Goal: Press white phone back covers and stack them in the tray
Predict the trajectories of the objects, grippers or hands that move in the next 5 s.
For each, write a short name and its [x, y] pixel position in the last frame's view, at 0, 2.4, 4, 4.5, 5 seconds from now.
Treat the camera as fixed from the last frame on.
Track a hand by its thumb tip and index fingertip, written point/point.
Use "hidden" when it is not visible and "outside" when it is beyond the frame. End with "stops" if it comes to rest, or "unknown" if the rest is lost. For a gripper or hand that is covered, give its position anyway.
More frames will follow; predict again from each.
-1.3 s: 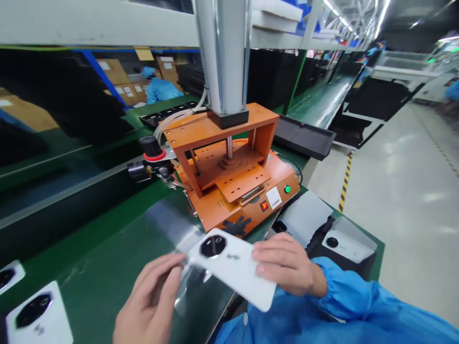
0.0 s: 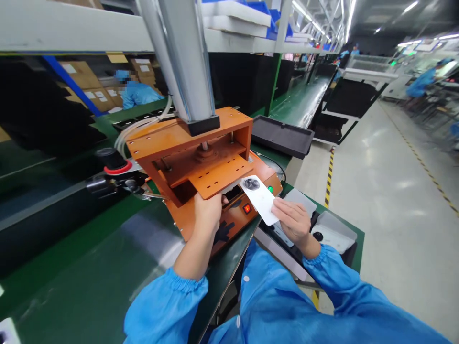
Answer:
white phone back cover: [261, 199] [222, 190] [231, 197] stops
white phone back cover: [233, 193] [248, 284] [325, 239] [311, 239] [311, 239]
left hand: [225, 186]/[222, 186] [228, 296]/[232, 310] [250, 311]/[254, 298] [170, 324]/[175, 315] [142, 297]/[139, 288]
right hand: [280, 215]/[270, 212] [214, 180]/[216, 180] [329, 244]/[326, 241] [290, 243]/[284, 238] [147, 301]/[148, 300]

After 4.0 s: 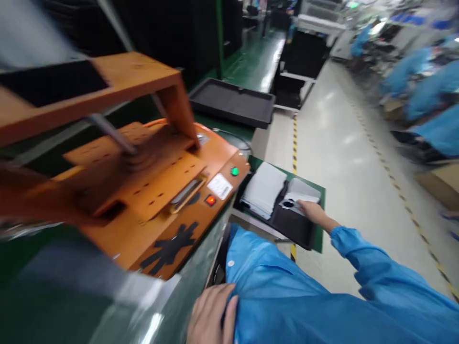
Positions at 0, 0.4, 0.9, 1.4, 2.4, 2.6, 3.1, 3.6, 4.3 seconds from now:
left hand: [233, 304]/[235, 289] outside outside/[80, 338] outside/[86, 341] outside outside outside outside outside
right hand: [301, 208]/[298, 206] [267, 217]/[261, 214] outside outside [169, 329]/outside [166, 333]/outside outside outside outside

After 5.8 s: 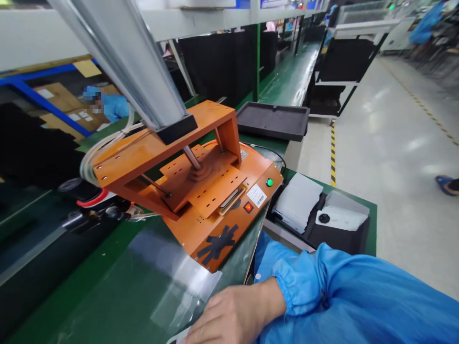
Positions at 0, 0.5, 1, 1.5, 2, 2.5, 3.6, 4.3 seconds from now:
white phone back cover: [231, 200] [231, 200] [231, 200] [231, 200] [231, 200] [231, 200] [222, 189] [241, 293]
white phone back cover: [179, 338] [282, 225] [278, 214] [279, 211] [278, 210] [280, 208] [263, 184] [217, 190]
right hand: outside [314, 246]/[301, 240] [305, 237]/[294, 232] [303, 232]/[293, 227] [302, 230]/[292, 225] [302, 228]/[291, 224] [284, 197]/[273, 193] [229, 193]/[217, 197]

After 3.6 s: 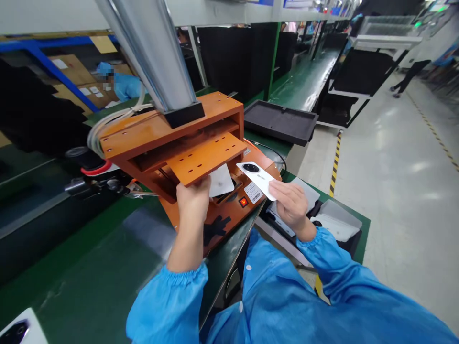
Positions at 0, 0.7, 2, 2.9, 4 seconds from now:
white phone back cover: [219, 180] [226, 280] [263, 261] [318, 224] [329, 226]
white phone back cover: [260, 180] [215, 181] [224, 188] stops
left hand: [206, 179]/[204, 180] [217, 287]/[218, 280] unknown
right hand: [278, 195]/[268, 190] [226, 185]/[214, 187] [262, 265]/[260, 245] [308, 222]/[308, 216] [138, 289]/[141, 288]

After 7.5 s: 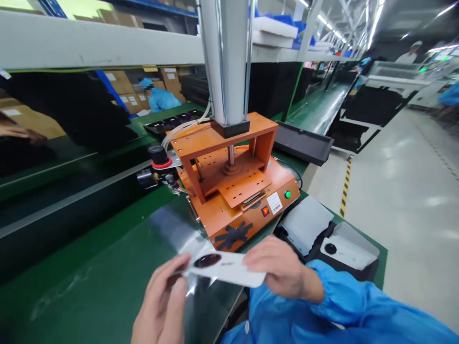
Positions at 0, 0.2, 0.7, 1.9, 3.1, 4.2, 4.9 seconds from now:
white phone back cover: [253, 199] [253, 199] [253, 199] [253, 199] [253, 199] [259, 281] [258, 248]
white phone back cover: [226, 269] [279, 228] [292, 219] [294, 215] [293, 214] [243, 188] [250, 197]
left hand: [183, 280]/[187, 259] [230, 222]/[231, 226] [236, 212]/[232, 220] [236, 212]/[233, 220] [237, 211]/[233, 218] [245, 297]/[251, 299] [238, 267]/[241, 266]
right hand: [261, 272]/[246, 269] [306, 242]/[303, 239] [312, 234]/[306, 231] [314, 232]/[307, 229] [314, 228]/[305, 226] [250, 191]/[242, 191] [300, 204]/[290, 195]

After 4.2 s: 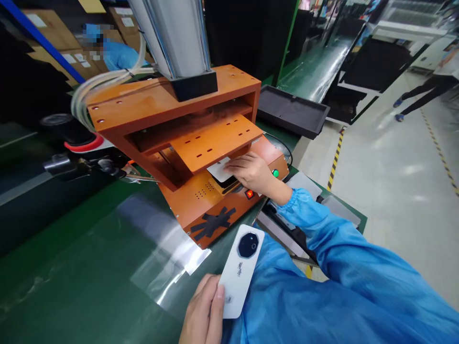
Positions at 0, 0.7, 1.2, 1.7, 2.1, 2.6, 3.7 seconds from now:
white phone back cover: [240, 270] [240, 235] [272, 246] [327, 224] [321, 221] [301, 245] hidden
white phone back cover: [222, 169] [230, 179] stops
left hand: [225, 288]/[233, 286] [221, 253]/[224, 252] [246, 266]/[251, 260] unknown
right hand: [231, 173]/[223, 172] [289, 183]/[279, 173] [266, 256]/[257, 241] [332, 230]/[334, 230] [324, 220]/[325, 217] [166, 299]/[161, 301] [169, 283]/[161, 288]

